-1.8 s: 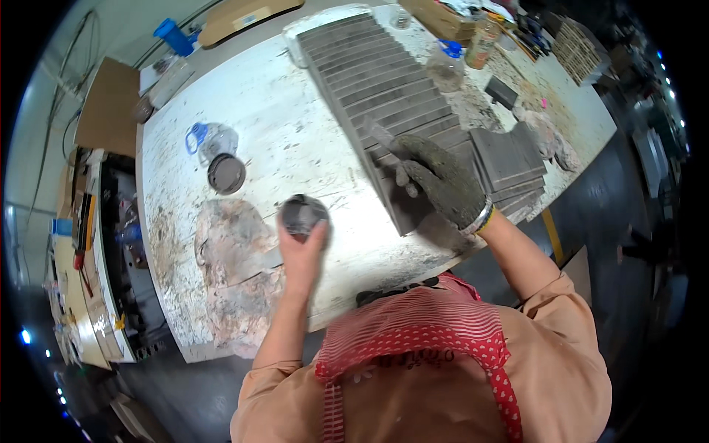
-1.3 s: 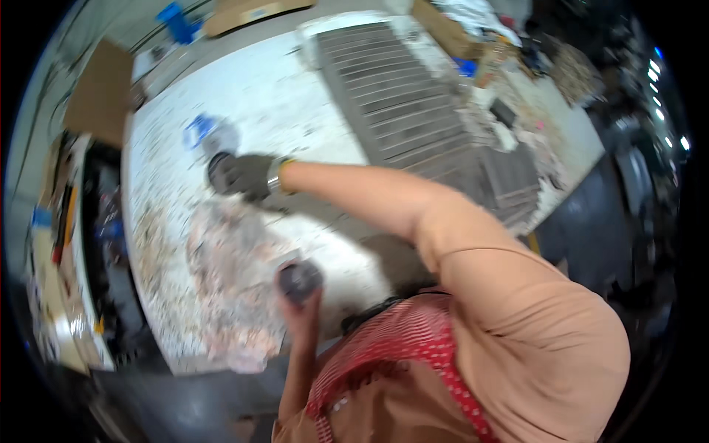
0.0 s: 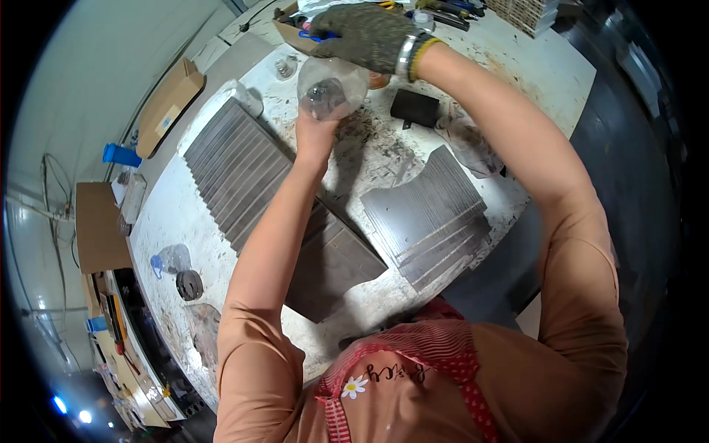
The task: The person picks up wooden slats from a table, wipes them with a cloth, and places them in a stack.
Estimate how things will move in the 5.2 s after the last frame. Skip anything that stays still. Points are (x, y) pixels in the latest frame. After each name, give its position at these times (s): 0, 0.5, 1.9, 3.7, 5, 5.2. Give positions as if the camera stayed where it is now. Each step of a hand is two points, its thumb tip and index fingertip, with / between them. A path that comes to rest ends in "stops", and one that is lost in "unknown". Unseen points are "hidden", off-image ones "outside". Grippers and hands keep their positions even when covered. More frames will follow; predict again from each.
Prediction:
small clear cup of gray paste: (323, 97) (321, 89) (300, 95) stops
clear bottle top with blue cap: (331, 80) (329, 71) (303, 105) (231, 161) (283, 66) (293, 75)
gray rectangular sponge pad: (238, 343) (238, 343) (238, 343) (272, 279) (380, 242) (395, 236)
left hand: (344, 105)/(326, 88) (335, 96)/(317, 88) (165, 292)/(157, 283) (195, 276)/(179, 263) (268, 79)/(261, 54) (264, 61)/(251, 38)
right hand: (313, 45)/(316, 29) (315, 46)/(320, 39) (306, 88)/(290, 78) (255, 301)/(252, 281) (441, 223)/(436, 202) (424, 234)/(418, 210)

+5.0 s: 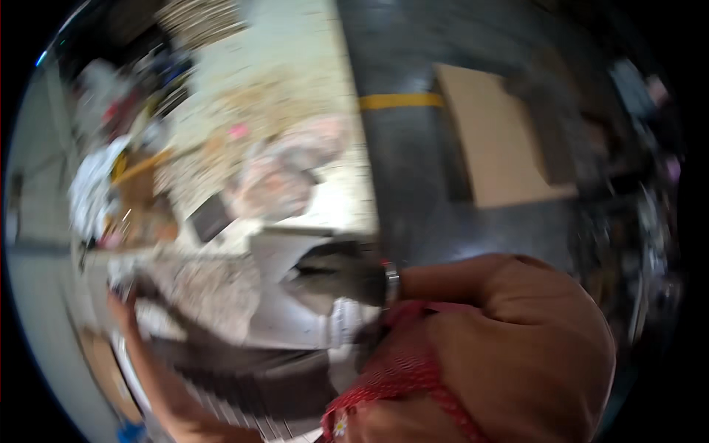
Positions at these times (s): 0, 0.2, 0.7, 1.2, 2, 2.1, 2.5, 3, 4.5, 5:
gray rectangular sponge pad: (308, 344) (315, 321) (299, 386) outside outside outside outside outside outside outside
left hand: (131, 289)/(109, 277) (114, 284)/(91, 279) outside outside outside outside outside outside outside outside
right hand: (313, 290)/(293, 280) (311, 314)/(289, 301) (317, 392)/(289, 368) outside/(287, 437) outside outside outside outside outside outside

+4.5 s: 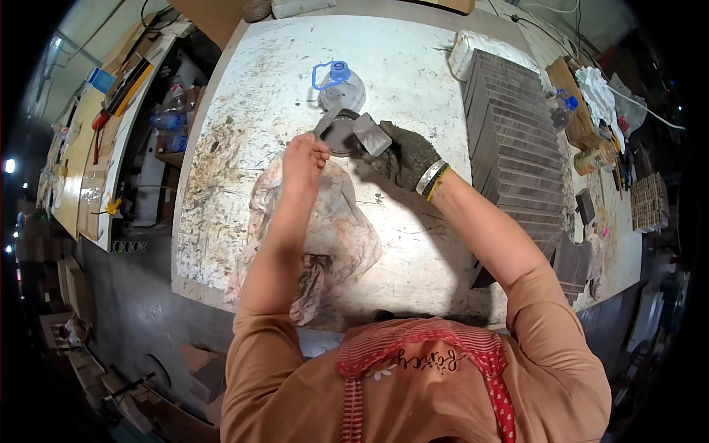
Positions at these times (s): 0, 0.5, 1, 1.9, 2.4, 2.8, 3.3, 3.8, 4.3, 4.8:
narrow metal spatula: (326, 123) (338, 141) (327, 142) (347, 157) (326, 144) (337, 149) stops
gray rectangular sponge pad: (370, 134) (366, 116) (361, 129) (366, 159) (532, 219) (521, 226) (511, 223) (503, 212) (552, 208) (545, 191)
left hand: (317, 131)/(321, 134) (318, 139)/(323, 144) (311, 141)/(316, 145) (326, 152)/(330, 156) (326, 132)/(318, 115) (485, 254)/(470, 200) (483, 251)/(470, 203) (492, 245)/(480, 196) (491, 248)/(473, 198) unknown
right hand: (386, 119)/(367, 127) (366, 124)/(369, 108) (367, 135)/(365, 119) (375, 139)/(360, 151) (541, 232)/(528, 208) (521, 246)/(534, 222) (518, 242)/(531, 217) (516, 226)/(522, 205) (553, 222)/(562, 207) (541, 204)/(546, 184)

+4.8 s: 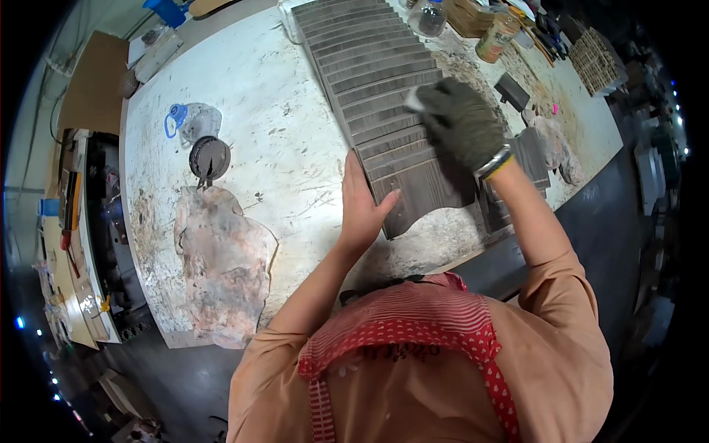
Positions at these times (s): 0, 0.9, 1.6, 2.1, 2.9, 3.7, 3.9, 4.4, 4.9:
gray rectangular sponge pad: (415, 100) (442, 85) (383, 90) (449, 75) (332, 97) (349, 59) (395, 40) (331, 59) (368, 53)
right hand: (416, 116)/(413, 93) (441, 99)/(440, 78) (404, 102)/(396, 82) (458, 89)/(456, 70) (358, 98)/(348, 83) (367, 70)/(361, 52) (386, 54)/(383, 40) (357, 68)/(354, 54) (390, 51)/(386, 35)

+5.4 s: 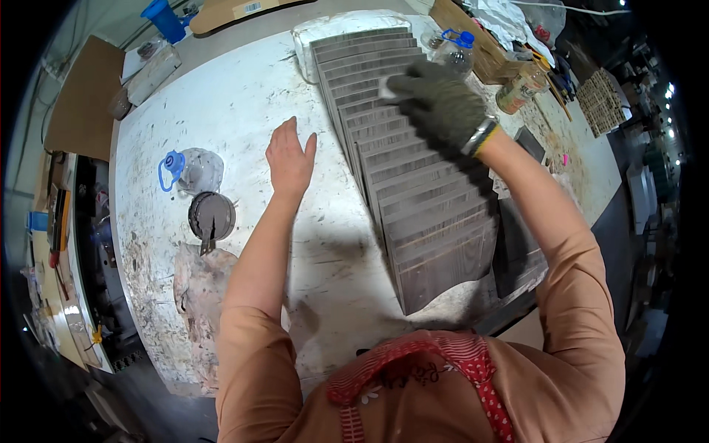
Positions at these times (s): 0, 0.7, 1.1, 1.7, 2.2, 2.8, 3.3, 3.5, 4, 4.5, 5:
gray rectangular sponge pad: (390, 89) (436, 87) (359, 79) (365, 66) (407, 51) (372, 52) (411, 41) (346, 71) (443, 48) (318, 48) (320, 65)
right hand: (394, 104)/(384, 86) (451, 97)/(447, 77) (378, 88)/(370, 72) (383, 72)/(374, 63) (422, 61)/(417, 44) (380, 62)/(369, 53) (417, 50)/(410, 44) (383, 72)/(368, 64) (442, 59)/(437, 43) (348, 47)/(342, 40) (349, 58)/(337, 51)

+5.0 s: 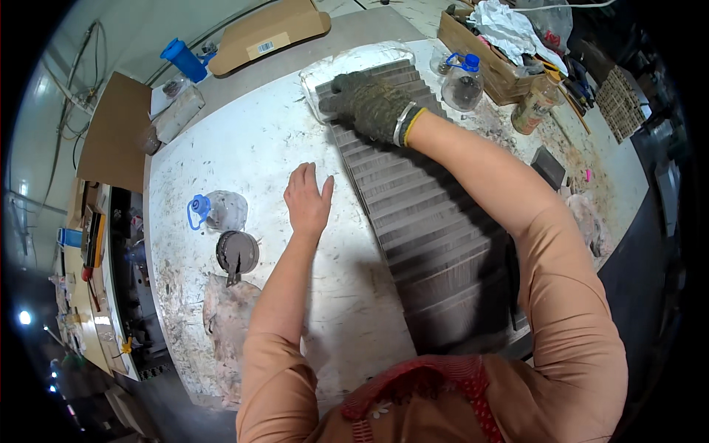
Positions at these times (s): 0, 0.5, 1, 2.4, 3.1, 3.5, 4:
gray rectangular sponge pad: (325, 111) (314, 86) (320, 83) (425, 63) (395, 56) (374, 56) (317, 103)
right hand: (351, 102)/(340, 95) (343, 77)/(329, 72) (343, 80)/(329, 75) (432, 72)/(418, 60) (404, 65)/(395, 57) (382, 67)/(368, 58) (346, 91)/(337, 85)

